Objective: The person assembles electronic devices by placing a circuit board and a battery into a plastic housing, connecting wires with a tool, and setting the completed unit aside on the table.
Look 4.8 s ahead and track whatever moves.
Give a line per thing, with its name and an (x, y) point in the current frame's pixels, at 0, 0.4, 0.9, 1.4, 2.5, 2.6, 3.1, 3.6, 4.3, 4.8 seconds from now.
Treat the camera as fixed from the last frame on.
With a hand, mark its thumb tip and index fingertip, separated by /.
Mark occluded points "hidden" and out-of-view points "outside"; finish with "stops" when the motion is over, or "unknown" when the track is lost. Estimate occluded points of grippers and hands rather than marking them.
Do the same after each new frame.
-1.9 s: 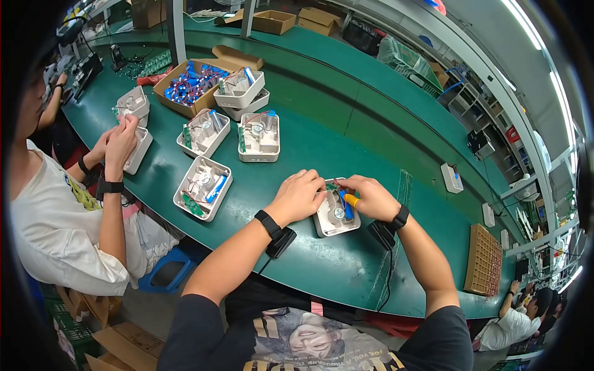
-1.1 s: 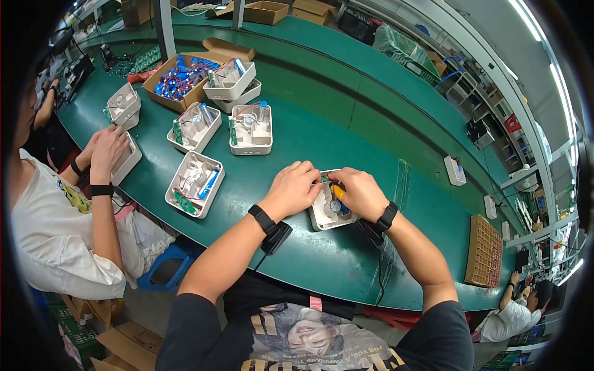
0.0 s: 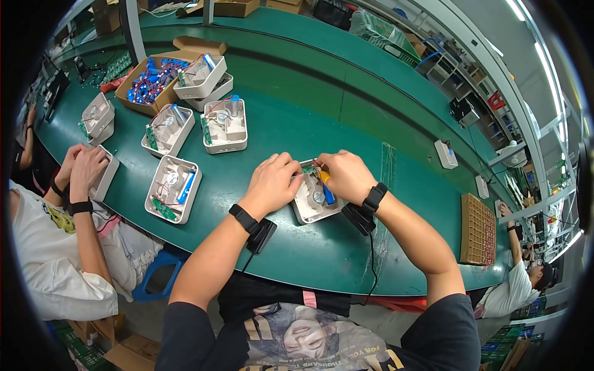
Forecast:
white plastic housing: (316, 195) (315, 194) (317, 190) (318, 186) (427, 118) stops
white plastic housing: (225, 125) (225, 125) (225, 125) (225, 125) (301, 179) (303, 185) (305, 184) (307, 200) (306, 182) (308, 186)
green circuit board: (206, 131) (206, 131) (206, 131) (206, 131) (206, 131) (288, 183) (293, 184) (298, 185) (317, 152) (327, 151)
blue cylindrical battery: (235, 104) (235, 104) (235, 104) (235, 104) (330, 167) (328, 173) (335, 160) (343, 160) (353, 161) (352, 165)
left hand: (300, 177)/(296, 174) (299, 178)/(294, 174) (299, 178)/(294, 176) (296, 162)/(292, 146) (279, 154)/(276, 149) (283, 162)/(278, 159) (289, 170)/(286, 163) (296, 176)/(298, 167) (295, 185)/(282, 157) (291, 183)/(286, 153)
right hand: (328, 174)/(319, 165) (334, 187)/(319, 165) (337, 197)/(320, 170) (335, 226)/(333, 214) (316, 175)/(316, 159) (318, 181)/(316, 166) (326, 172)/(324, 156) (319, 187)/(311, 178) (325, 175)/(326, 166) (336, 168)/(338, 161)

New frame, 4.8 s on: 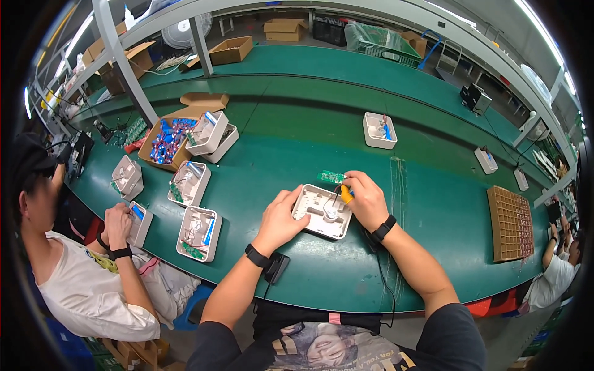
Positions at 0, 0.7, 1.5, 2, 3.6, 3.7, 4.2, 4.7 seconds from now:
white plastic housing: (322, 212) (325, 232) (321, 220) (319, 220) hidden (319, 223) (316, 218) (333, 163)
white plastic housing: (199, 234) (199, 234) (199, 234) (199, 234) (199, 234) (199, 234) (199, 234) (274, 166)
green circuit board: (331, 177) (314, 211) (311, 203) (312, 200) hidden (318, 203) (316, 199) hidden
green circuit board: (192, 250) (192, 250) (192, 250) (192, 250) (192, 250) (192, 250) (192, 250) (268, 180)
blue cylindrical battery: (359, 185) (359, 190) (344, 194) (339, 195) (335, 222) (335, 222) (332, 217) (343, 163)
left hand: (305, 212)/(297, 185) (316, 219)/(316, 198) (310, 212)/(307, 209) (308, 209)/(305, 206) unknown
right hand: (346, 190)/(346, 184) (332, 212)/(329, 206) (339, 201)/(333, 194) (335, 215)/(330, 210) (339, 215)/(334, 204) (341, 218)/(335, 207) (351, 239)/(348, 231) (347, 207)/(347, 196)

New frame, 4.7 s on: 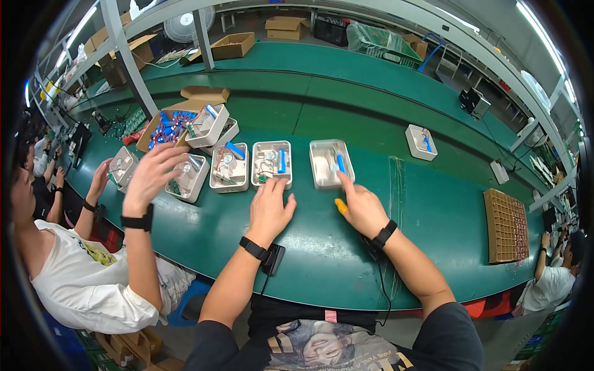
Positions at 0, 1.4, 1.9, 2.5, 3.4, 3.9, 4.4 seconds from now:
white plastic housing: (331, 164) (350, 116) stops
white plastic housing: (272, 165) (322, 205) (322, 214) (321, 226) (322, 216) (329, 231) (330, 239)
green circuit board: (265, 178) (304, 202) (312, 208) (314, 196) (327, 182) (313, 209) (314, 219)
blue cylindrical battery: (341, 164) (356, 112) stops
blue cylindrical battery: (282, 161) (336, 196) (338, 185) (351, 183) stops
left hand: (289, 195)/(284, 180) (302, 208)/(297, 200) (307, 208)/(306, 205) (303, 202)/(297, 195) (304, 213)/(302, 185) (317, 219)/(314, 197) (320, 225)/(316, 213)
right hand: (342, 207)/(343, 197) (334, 205)/(329, 195) (335, 203)/(326, 192) (330, 204)/(327, 195) (341, 194)/(339, 187) (334, 210)/(330, 205) (337, 217)/(331, 213)

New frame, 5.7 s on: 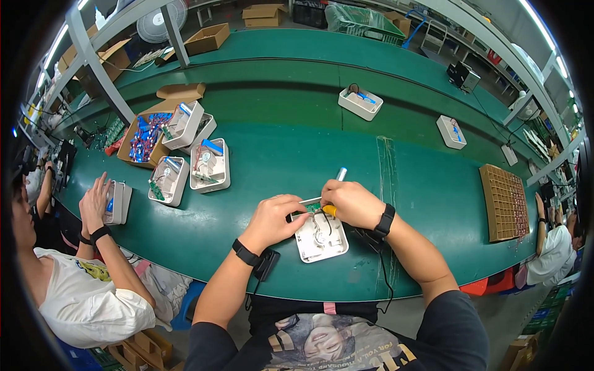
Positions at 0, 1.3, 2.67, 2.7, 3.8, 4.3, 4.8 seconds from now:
white plastic housing: (319, 232) (311, 217) (308, 216) (307, 216) (309, 216) (305, 215) (301, 216)
green circuit board: (311, 209) (303, 196) stops
blue cylindrical battery: (342, 174) (330, 183) (314, 215) (314, 215) (360, 110) stops
left hand: (306, 215)/(302, 212) (299, 205)/(294, 204) stops
right hand: (332, 208)/(326, 206) (338, 189)/(333, 178) (341, 211)/(331, 206) (340, 211)/(331, 205) (330, 205)/(317, 198) (331, 206)/(321, 200) (331, 204)/(328, 199)

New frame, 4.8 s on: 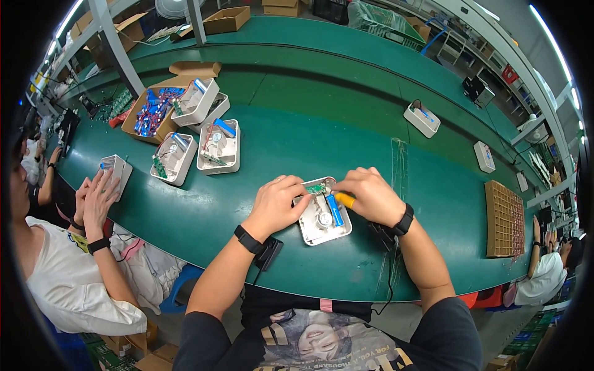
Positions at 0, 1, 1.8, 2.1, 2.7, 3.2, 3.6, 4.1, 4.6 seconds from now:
white plastic housing: (323, 211) (427, 120) stops
white plastic housing: (219, 146) (239, 158) (318, 186) (316, 192) (312, 217) (313, 192) (324, 211) (325, 219) (327, 222)
green circuit board: hidden hidden (300, 175) (305, 183) (308, 189) (324, 153) (308, 180) (309, 196) (315, 197)
blue cylindrical battery: (225, 127) (225, 127) (348, 167) hidden hidden hidden hidden hidden hidden
left hand: (307, 196)/(302, 195) (268, 180)/(281, 172) (294, 182)/(290, 180) (297, 181)/(296, 183) (299, 183)/(298, 187) (299, 195)/(285, 175) (307, 200)/(301, 175) (312, 206)/(309, 189) (311, 206)/(309, 202)
right hand: (341, 201)/(337, 195) (353, 175)/(354, 160) (336, 178)/(333, 167) (340, 179)/(333, 167) (324, 200)/(317, 190) (336, 173)/(335, 164) (335, 187)/(327, 177) (334, 198)/(324, 190) (330, 200)/(325, 197)

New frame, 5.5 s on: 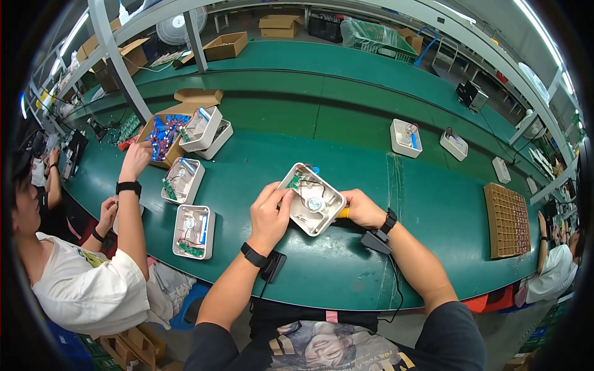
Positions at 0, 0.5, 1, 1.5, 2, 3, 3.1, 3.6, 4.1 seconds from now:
white plastic housing: (311, 199) (310, 197) (315, 221) stops
green circuit board: (296, 181) (295, 180) (313, 198) (307, 200) stops
blue cylindrical battery: (315, 171) (325, 182) (336, 194) (339, 207) (327, 206) (321, 211) (323, 215) stops
left hand: (289, 193)/(288, 190) (288, 192)/(288, 190) (301, 206)/(301, 204) stops
right hand: (329, 215)/(320, 209) (335, 208)/(325, 201) (332, 202)/(324, 189) (336, 205)/(328, 198) (326, 211)/(326, 203) (322, 214)/(320, 203) (323, 212)/(322, 202) (325, 201)/(323, 196) (324, 206)/(322, 202)

